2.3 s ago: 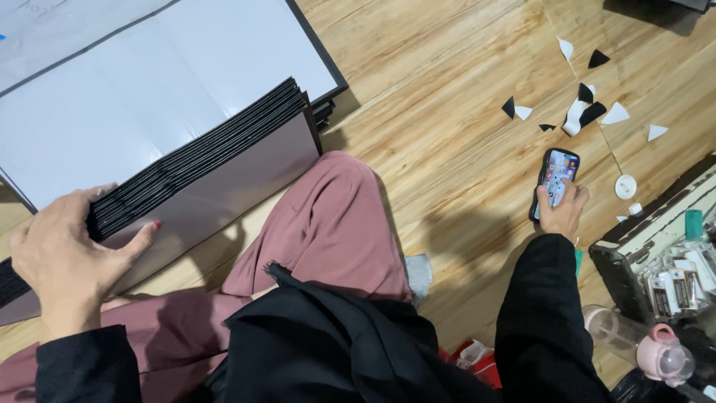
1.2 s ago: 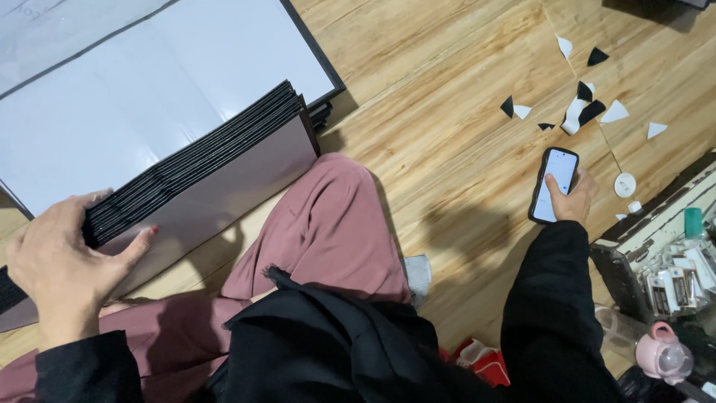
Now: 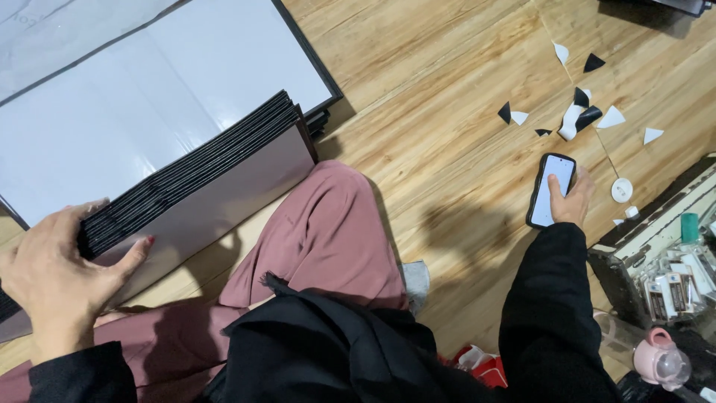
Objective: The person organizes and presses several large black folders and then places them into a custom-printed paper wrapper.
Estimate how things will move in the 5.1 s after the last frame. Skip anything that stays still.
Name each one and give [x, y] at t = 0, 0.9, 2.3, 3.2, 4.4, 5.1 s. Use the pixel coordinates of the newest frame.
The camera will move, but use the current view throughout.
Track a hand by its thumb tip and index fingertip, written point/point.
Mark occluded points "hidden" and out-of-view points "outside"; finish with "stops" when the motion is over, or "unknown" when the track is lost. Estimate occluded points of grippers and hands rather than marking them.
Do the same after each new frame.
thick stack of black folders: [168, 208] [170, 208] [167, 212] [144, 238] [132, 234] [126, 233]
left hand: [144, 240]/[94, 208] [143, 239]/[96, 207] [148, 240]/[94, 212] [156, 256]/[105, 223] outside [48, 261]/[51, 262]
right hand: [553, 177]/[581, 169] [535, 207]/[567, 193] [528, 233]/[562, 220] [257, 227]/[262, 168] [353, 115]/[306, 130] [268, 165]/[264, 123]

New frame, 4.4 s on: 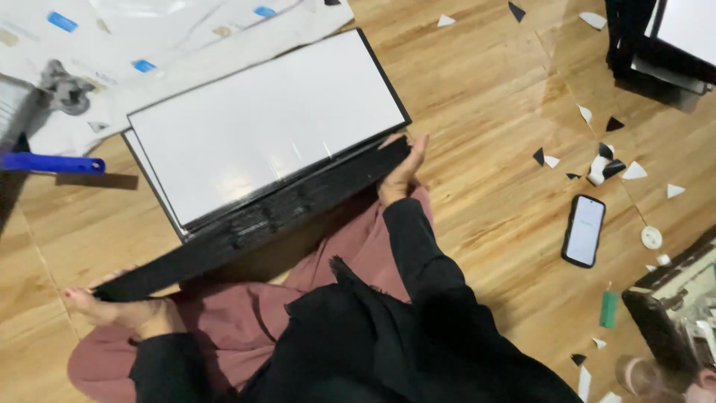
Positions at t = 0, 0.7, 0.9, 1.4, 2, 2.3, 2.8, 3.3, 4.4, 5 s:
thick stack of black folders: [255, 222] [267, 213] [276, 217] stops
left hand: [63, 304]/[104, 299] [199, 233]/[186, 240] [268, 210]/[265, 203] [268, 210]/[264, 197] [262, 214]/[264, 194] [248, 210]/[250, 189] [246, 213]/[247, 191] [245, 215]/[247, 194] stops
right hand: [431, 141]/[392, 152] [389, 163]/[386, 135] [300, 228]/[293, 205] [302, 236]/[303, 214] [299, 245]/[311, 221] [299, 244]/[305, 210] [296, 246]/[307, 217] [290, 241]/[293, 201] [295, 240]/[292, 197] [290, 240]/[286, 196]

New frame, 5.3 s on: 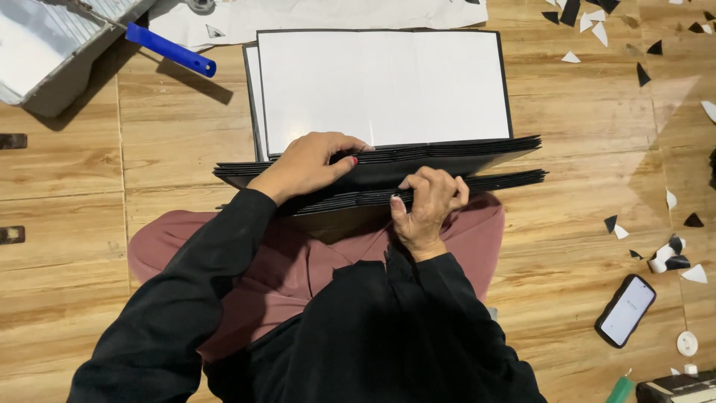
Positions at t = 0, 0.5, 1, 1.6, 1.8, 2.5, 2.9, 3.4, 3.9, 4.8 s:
black folders with white lining: [383, 92] [383, 92] [383, 92] [383, 92] [383, 92] [383, 92] [383, 92] [383, 92] [383, 92] [382, 112]
left hand: [352, 161]/[363, 151] [349, 162]/[363, 154] [349, 162]/[364, 155] [346, 158]/[362, 153] [347, 159]/[363, 154] [347, 156]/[360, 150] [348, 160]/[360, 151] [346, 153]/[357, 153] [352, 145]/[345, 149] [357, 81]/[344, 52]
right hand: [388, 202]/[401, 180] [388, 194]/[399, 161] [388, 195]/[396, 161] [386, 195]/[396, 160] [386, 192]/[393, 155] [385, 192]/[393, 165] [385, 192]/[394, 167] [385, 187]/[394, 162] [372, 188]/[398, 145] [375, 195]/[386, 153]

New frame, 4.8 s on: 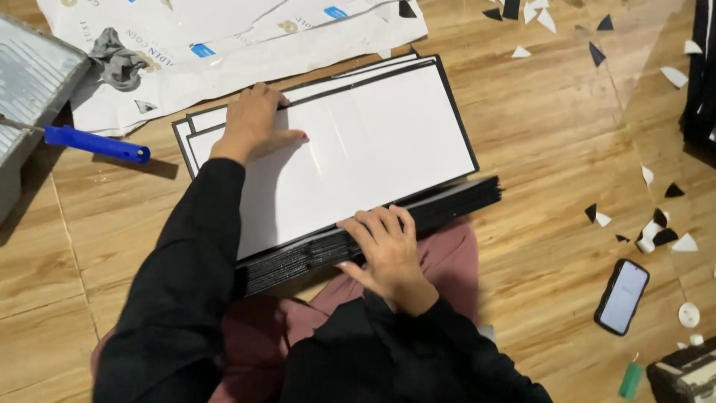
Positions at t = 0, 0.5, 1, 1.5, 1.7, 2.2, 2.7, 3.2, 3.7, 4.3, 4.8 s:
thick stack of black folders: [341, 246] [346, 261] [325, 238] [329, 251] [328, 252] [329, 263] [329, 258] [326, 246] [328, 237] [330, 250] [327, 270]
black folders with white lining: [336, 159] [326, 158] [346, 208] [341, 214] [339, 215] [342, 216] [337, 216] hidden hidden hidden hidden
black folders with white lining: hidden hidden [320, 142] [320, 142] [320, 142] [320, 142] [320, 142] [320, 142] [326, 145] [340, 205] [348, 223]
left hand: [303, 136]/[284, 108] [309, 123]/[283, 107] [315, 210]/[316, 207] [314, 217]/[318, 216] [313, 218]/[318, 216] [311, 216]/[315, 214] [303, 213]/[309, 214] [293, 184]/[294, 184] [286, 111]/[265, 91] [310, 227]/[313, 195] [329, 242]/[333, 226]
right hand: [337, 263]/[339, 221] [356, 271]/[349, 242] [330, 256]/[332, 207] [331, 263]/[336, 220] [331, 266]/[334, 220] [332, 271]/[337, 216] [332, 270]/[340, 231] [325, 259]/[337, 221] [324, 251]/[334, 211] [330, 261]/[340, 214] [335, 272]/[353, 232]

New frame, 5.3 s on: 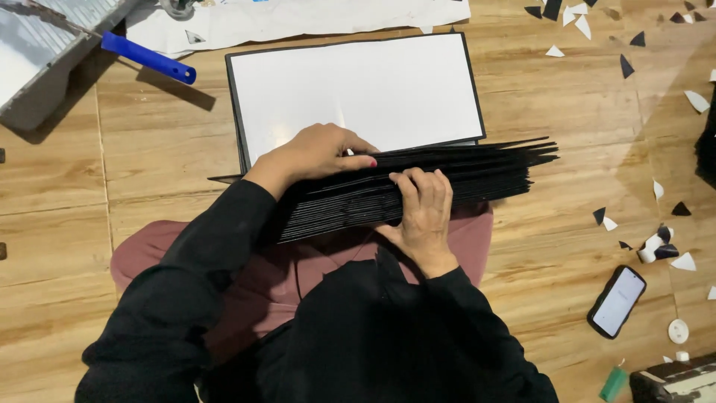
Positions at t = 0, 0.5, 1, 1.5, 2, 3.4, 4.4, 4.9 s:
thick stack of black folders: [364, 205] [365, 207] [365, 205] [366, 203] [365, 205] [360, 179] [353, 184] [351, 183]
left hand: [370, 163]/[372, 156] [366, 159]/[370, 151] [367, 157]/[369, 150] [371, 172]/[368, 155] [369, 166]/[368, 152] [379, 184]/[354, 157] [163, 184]/[206, 175] [286, 117]/[277, 99]
right hand: [365, 216]/[391, 172] [369, 215]/[392, 180] [365, 214]/[387, 174] [365, 215]/[385, 168] [365, 216]/[387, 164] [356, 194]/[374, 150] [558, 146]/[490, 132] [363, 208]/[365, 143]

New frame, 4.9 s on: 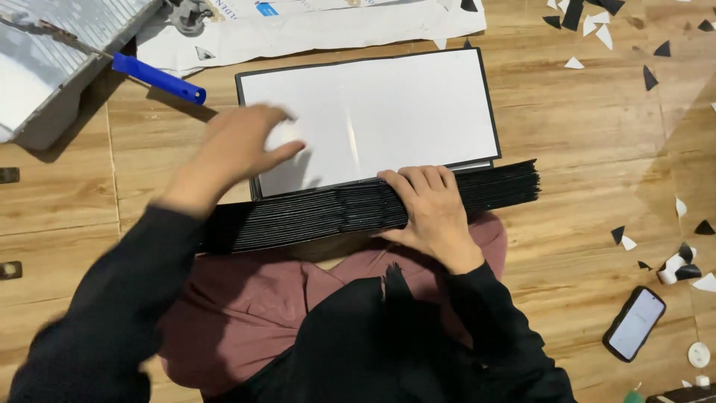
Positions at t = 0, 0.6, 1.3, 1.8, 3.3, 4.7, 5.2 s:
thick stack of black folders: [364, 210] [367, 209] [363, 233] [377, 217] [337, 220] [340, 212] [343, 213]
black folders with white lining: [369, 121] [367, 127] [403, 171] [389, 161] [356, 172] [359, 167] [362, 167]
left hand: [296, 143]/[288, 122] [356, 111]/[335, 74] [373, 184]/[382, 154] [339, 179]/[342, 155] [351, 167]/[342, 160] [345, 168]/[347, 165] [346, 164]/[345, 164]
right hand: [375, 235]/[378, 170] [373, 231]/[380, 172] [372, 244]/[391, 202] [377, 234]/[397, 188] [340, 244]/[366, 176] [344, 238]/[365, 174] [347, 242]/[369, 178]

